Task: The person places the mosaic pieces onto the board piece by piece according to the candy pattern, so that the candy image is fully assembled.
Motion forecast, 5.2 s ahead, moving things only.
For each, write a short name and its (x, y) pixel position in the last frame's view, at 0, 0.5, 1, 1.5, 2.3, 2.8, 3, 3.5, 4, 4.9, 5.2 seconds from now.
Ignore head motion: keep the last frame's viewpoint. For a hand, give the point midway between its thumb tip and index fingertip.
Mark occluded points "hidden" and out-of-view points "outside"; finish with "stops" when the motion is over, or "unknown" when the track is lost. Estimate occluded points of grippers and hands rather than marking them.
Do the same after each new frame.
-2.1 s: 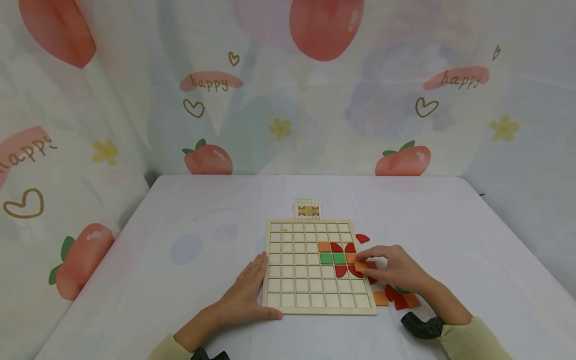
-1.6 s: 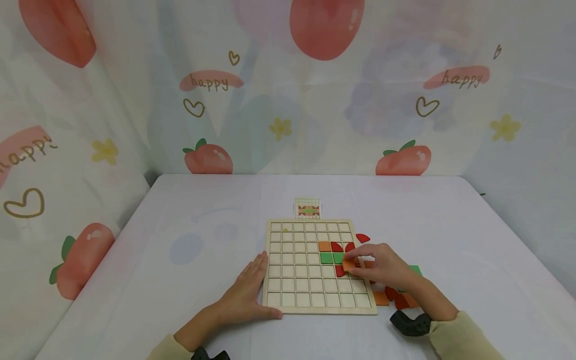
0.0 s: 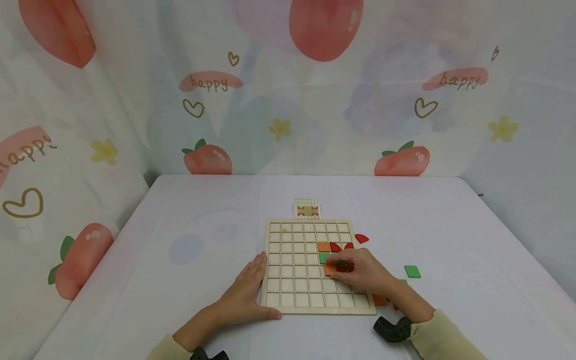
right hand: (336, 268) (336, 270) (336, 271) (336, 271) (348, 268) (366, 269) (371, 268) (379, 264) stops

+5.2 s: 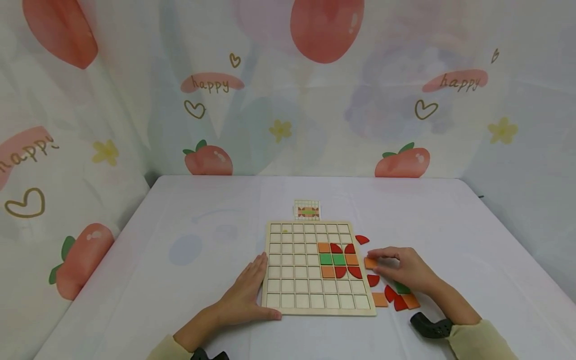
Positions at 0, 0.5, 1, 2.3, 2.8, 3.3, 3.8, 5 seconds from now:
orange square tile: (371, 263) (360, 256) (348, 251) (324, 247) (316, 245) (312, 247) stops
right hand: (378, 261) (369, 255) (358, 250) (334, 245) (325, 243) (321, 246) (321, 246) (332, 249)

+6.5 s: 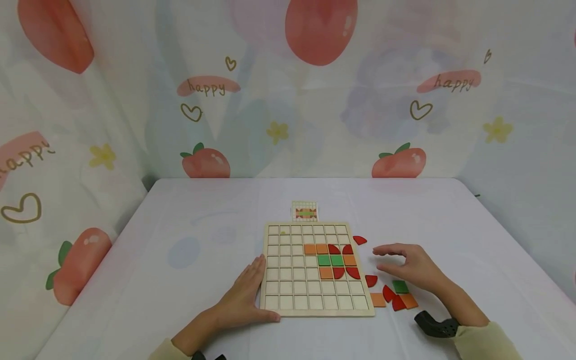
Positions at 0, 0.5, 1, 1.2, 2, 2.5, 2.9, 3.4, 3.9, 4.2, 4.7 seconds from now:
green square tile: (410, 272) (410, 272) (410, 272) (410, 272) (410, 269) (395, 262) (379, 258) (363, 257) (347, 255) (340, 253) (326, 254)
right hand: (384, 259) (394, 267) (411, 267) (414, 268) (416, 267) (403, 260) (388, 257) (372, 255) (356, 253) (348, 252) (334, 253)

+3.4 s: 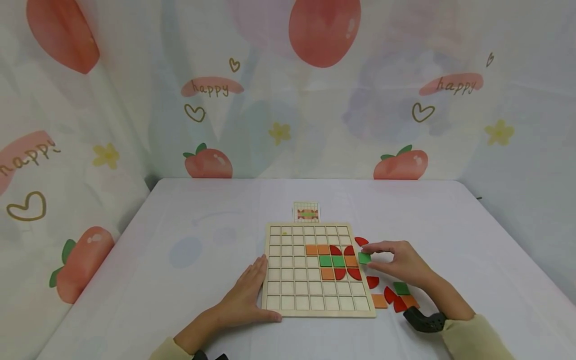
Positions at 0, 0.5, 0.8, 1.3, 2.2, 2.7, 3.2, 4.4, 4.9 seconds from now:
green square tile: (364, 258) (349, 256) (342, 254) (328, 255) (315, 259) stops
right hand: (373, 257) (357, 255) (350, 253) (335, 254) (323, 257) stops

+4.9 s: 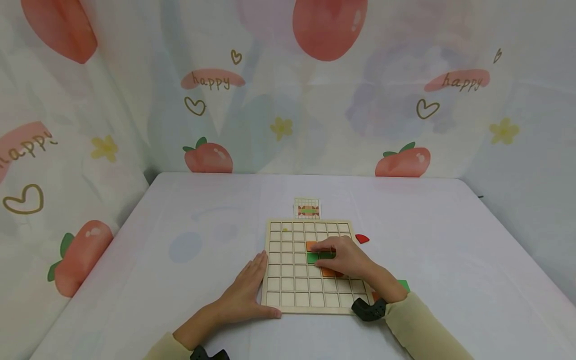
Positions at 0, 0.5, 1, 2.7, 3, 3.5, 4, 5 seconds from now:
right hand: (322, 257) (326, 256) (340, 259) (374, 271) (379, 274) (386, 272) (389, 275) (385, 295)

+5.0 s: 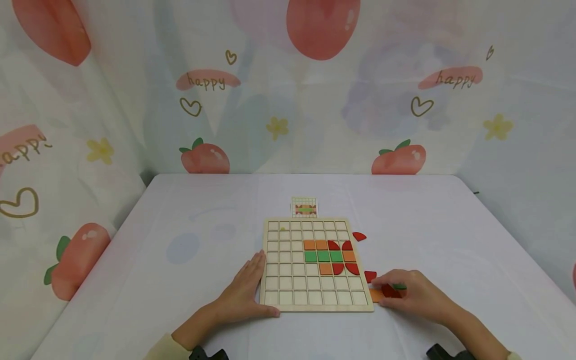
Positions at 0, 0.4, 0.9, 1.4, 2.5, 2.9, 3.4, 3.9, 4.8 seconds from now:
orange square tile: (377, 295) (377, 296) (377, 288) (361, 282) (320, 268) (314, 268) stops
right hand: (383, 292) (383, 294) (383, 288) (367, 279) (329, 268) (322, 267) (322, 267) (322, 269) (364, 235)

